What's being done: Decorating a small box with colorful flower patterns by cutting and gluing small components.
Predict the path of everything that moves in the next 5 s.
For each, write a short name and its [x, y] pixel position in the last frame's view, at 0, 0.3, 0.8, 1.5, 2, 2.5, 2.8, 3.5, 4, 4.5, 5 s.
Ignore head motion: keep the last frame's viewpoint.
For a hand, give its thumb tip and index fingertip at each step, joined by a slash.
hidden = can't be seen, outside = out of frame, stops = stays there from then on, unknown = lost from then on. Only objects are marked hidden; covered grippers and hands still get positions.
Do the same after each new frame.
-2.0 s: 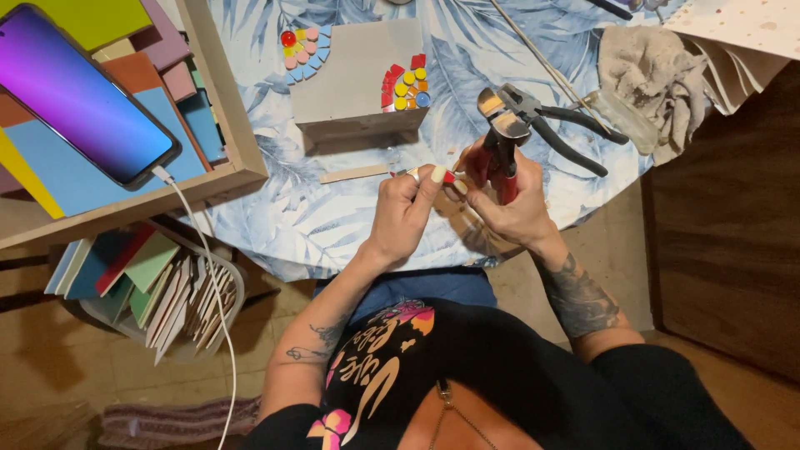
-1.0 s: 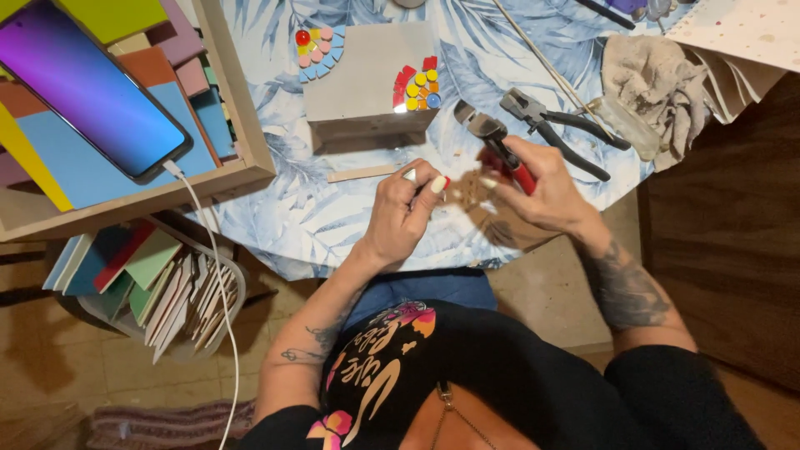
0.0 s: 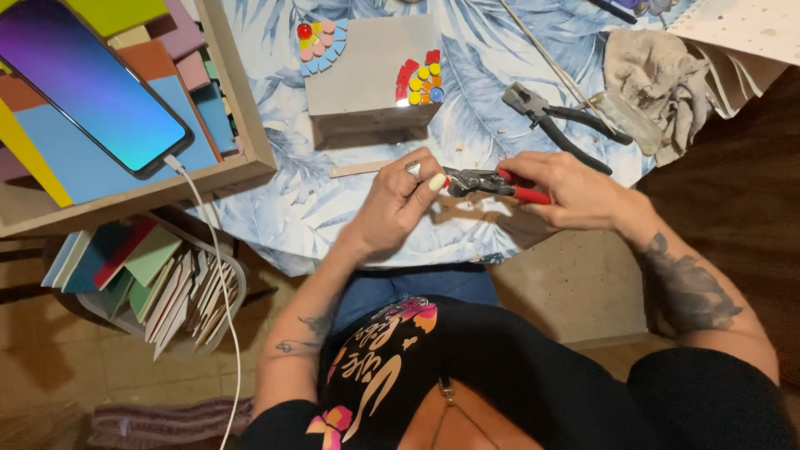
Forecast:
red-handled tile nippers: [498, 185] [504, 186] [504, 182] [497, 174] [495, 173] [496, 172] [495, 173] [497, 178] [497, 179] [497, 179] [493, 164]
small red tile piece: [446, 183] [448, 198] [449, 192] [449, 163] [450, 162] [449, 163] [449, 165] [451, 170] [449, 171] [448, 174] [444, 167]
left hand: [440, 180]/[441, 197] [442, 187]/[434, 201] [441, 181]/[442, 193] [438, 160]/[436, 184] [440, 161]/[439, 183] [438, 161]/[437, 182] [439, 162]/[437, 184] [438, 169]/[438, 191] [436, 170]/[436, 194] [436, 173]/[436, 196] [433, 163]/[436, 187]
right hand: [520, 204]/[497, 172] [530, 196]/[504, 175] [523, 193]/[509, 177] [509, 201]/[498, 168] [510, 198]/[500, 163] [512, 197]/[498, 161] [514, 197]/[501, 167] [517, 202]/[504, 176] [522, 202]/[503, 179] [522, 198]/[510, 185] [498, 194]/[512, 148]

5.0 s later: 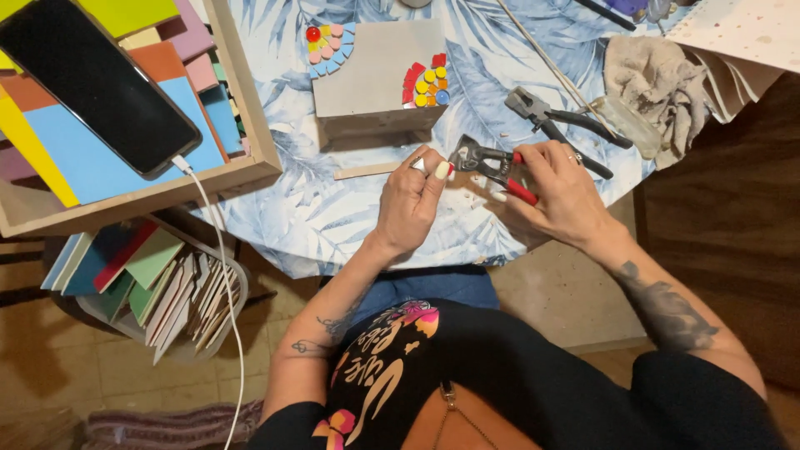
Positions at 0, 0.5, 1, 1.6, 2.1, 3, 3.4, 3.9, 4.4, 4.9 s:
small red tile piece: [451, 169] [450, 160] [453, 141] [442, 130] [437, 136] [443, 56] [426, 48] [433, 46] [429, 50] [427, 50]
left hand: [441, 164]/[443, 188] [445, 153]/[440, 182] [442, 129]/[452, 158] [433, 121]/[436, 151] [433, 124]/[436, 147] [400, 114]/[393, 114] [387, 87]/[377, 80] [387, 91]/[377, 81] stops
right hand: [502, 196]/[517, 151] [489, 171]/[498, 136] [459, 138]/[456, 135] [451, 122]/[446, 119] [449, 137]/[452, 115] [446, 61]/[451, 50] [432, 53]/[429, 38] [437, 32]/[430, 30] [430, 40]/[426, 35] [428, 38]/[424, 36]

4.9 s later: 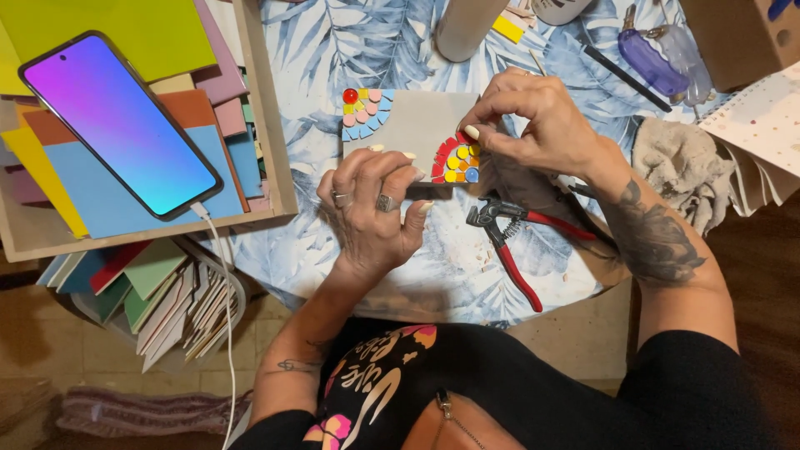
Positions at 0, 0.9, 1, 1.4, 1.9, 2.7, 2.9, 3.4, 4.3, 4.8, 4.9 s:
red-handled tile nippers: [511, 229] [511, 229] [511, 229] [511, 229] [511, 229] [511, 229] [511, 229] [521, 232] [526, 238] [503, 233] [502, 233]
small red tile piece: [466, 136] [474, 138] [474, 138] [474, 138] [474, 137] [472, 149] [477, 214] [460, 277] [441, 259] [454, 252] [457, 250]
left hand: [422, 204]/[412, 172] [393, 233]/[388, 196] [395, 233]/[392, 193] [406, 239]/[395, 198] [404, 237]/[395, 198] [427, 239]/[421, 214] [443, 240]/[459, 233] [458, 272]/[456, 286] [431, 254]/[437, 266] [448, 250]/[452, 264] [446, 245]/[450, 260]
right hand: [469, 128]/[465, 125] [511, 117]/[510, 115] [501, 134]/[499, 124] [483, 142]/[482, 130] [483, 141]/[481, 129] [482, 150]/[484, 142] [483, 222]/[490, 211] [511, 270]/[539, 257] [509, 276]/[525, 246] [533, 267]/[519, 228] [533, 265]/[518, 228]

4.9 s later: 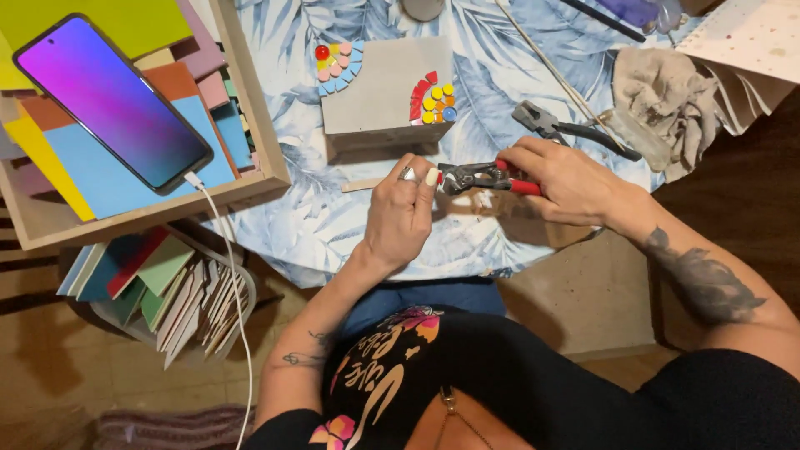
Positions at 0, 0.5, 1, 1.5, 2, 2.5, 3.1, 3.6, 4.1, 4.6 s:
red-handled tile nippers: [491, 177] [492, 176] [493, 178] [493, 179] [494, 180] [493, 181] [492, 182] [495, 185] [495, 185] [600, 166]
left hand: [427, 171]/[436, 190] [435, 176]/[438, 190] [435, 174]/[442, 190] [435, 175]/[443, 193] [438, 179]/[443, 193] [435, 182]/[442, 196] [433, 184]/[437, 198] [433, 188]/[441, 201] [437, 186]/[439, 198] [382, 199]/[386, 189]
right hand: [522, 194]/[502, 161] [529, 194]/[506, 162] [528, 198]/[507, 169] [529, 199]/[508, 168] [527, 203]/[508, 170] [523, 203]/[508, 172] [523, 204]/[505, 172] [522, 202]/[507, 178] [522, 207]/[507, 175] [552, 201]/[546, 176]

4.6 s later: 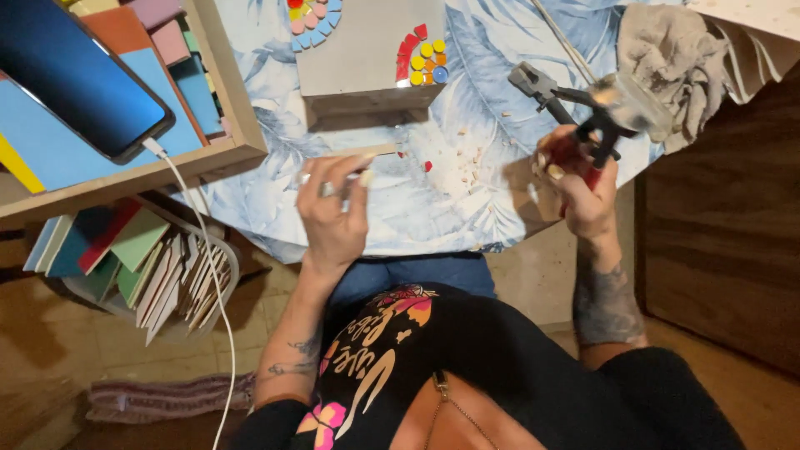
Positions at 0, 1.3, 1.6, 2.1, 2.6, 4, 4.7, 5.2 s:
red-handled tile nippers: [602, 135] [473, 160] [470, 163] [467, 165] [463, 163] [451, 155] [550, 143] [518, 160]
long red tile strip with beige back: [372, 151] [408, 188] [403, 187] [402, 187] [398, 185] [371, 162] [352, 164] [352, 164]
left hand: [367, 170]/[372, 159] [388, 189]/[399, 182] [388, 188]/[398, 182] [387, 192]/[398, 185] [386, 187]/[395, 183] [358, 165]/[365, 159] [432, 171]/[433, 163] [445, 174]/[442, 151]
right hand: [551, 173]/[545, 146] [504, 181]/[485, 151] [502, 182]/[483, 155] [499, 183]/[484, 160] [495, 178]/[491, 158] [476, 158]/[477, 139] [526, 180]/[522, 163] [538, 185]/[518, 158]

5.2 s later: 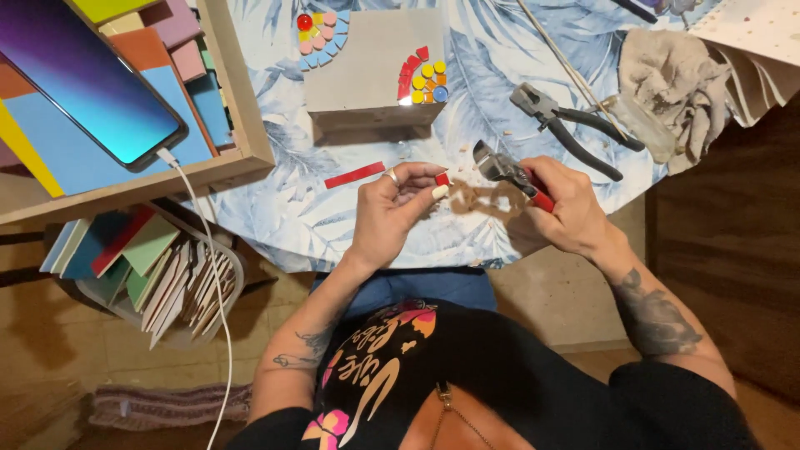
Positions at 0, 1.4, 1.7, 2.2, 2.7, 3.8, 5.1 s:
red-handled tile nippers: [515, 177] [501, 197] [499, 193] [495, 191] [491, 190] [487, 191] [523, 155]
small red tile piece: [441, 179] [449, 196] [448, 191] [444, 190] [440, 191] [436, 191] [460, 193]
left hand: [440, 189]/[438, 166] [443, 200]/[445, 193] [427, 180]/[431, 169] [433, 183]/[438, 198] [430, 184]/[435, 200] [426, 185]/[432, 202] [446, 190]/[462, 211]
right hand: [534, 202]/[515, 175] [527, 213]/[499, 187] [523, 209]/[503, 186] [521, 208]/[501, 183] [519, 208]/[499, 185] [515, 207]/[500, 189] [465, 197]/[486, 184]

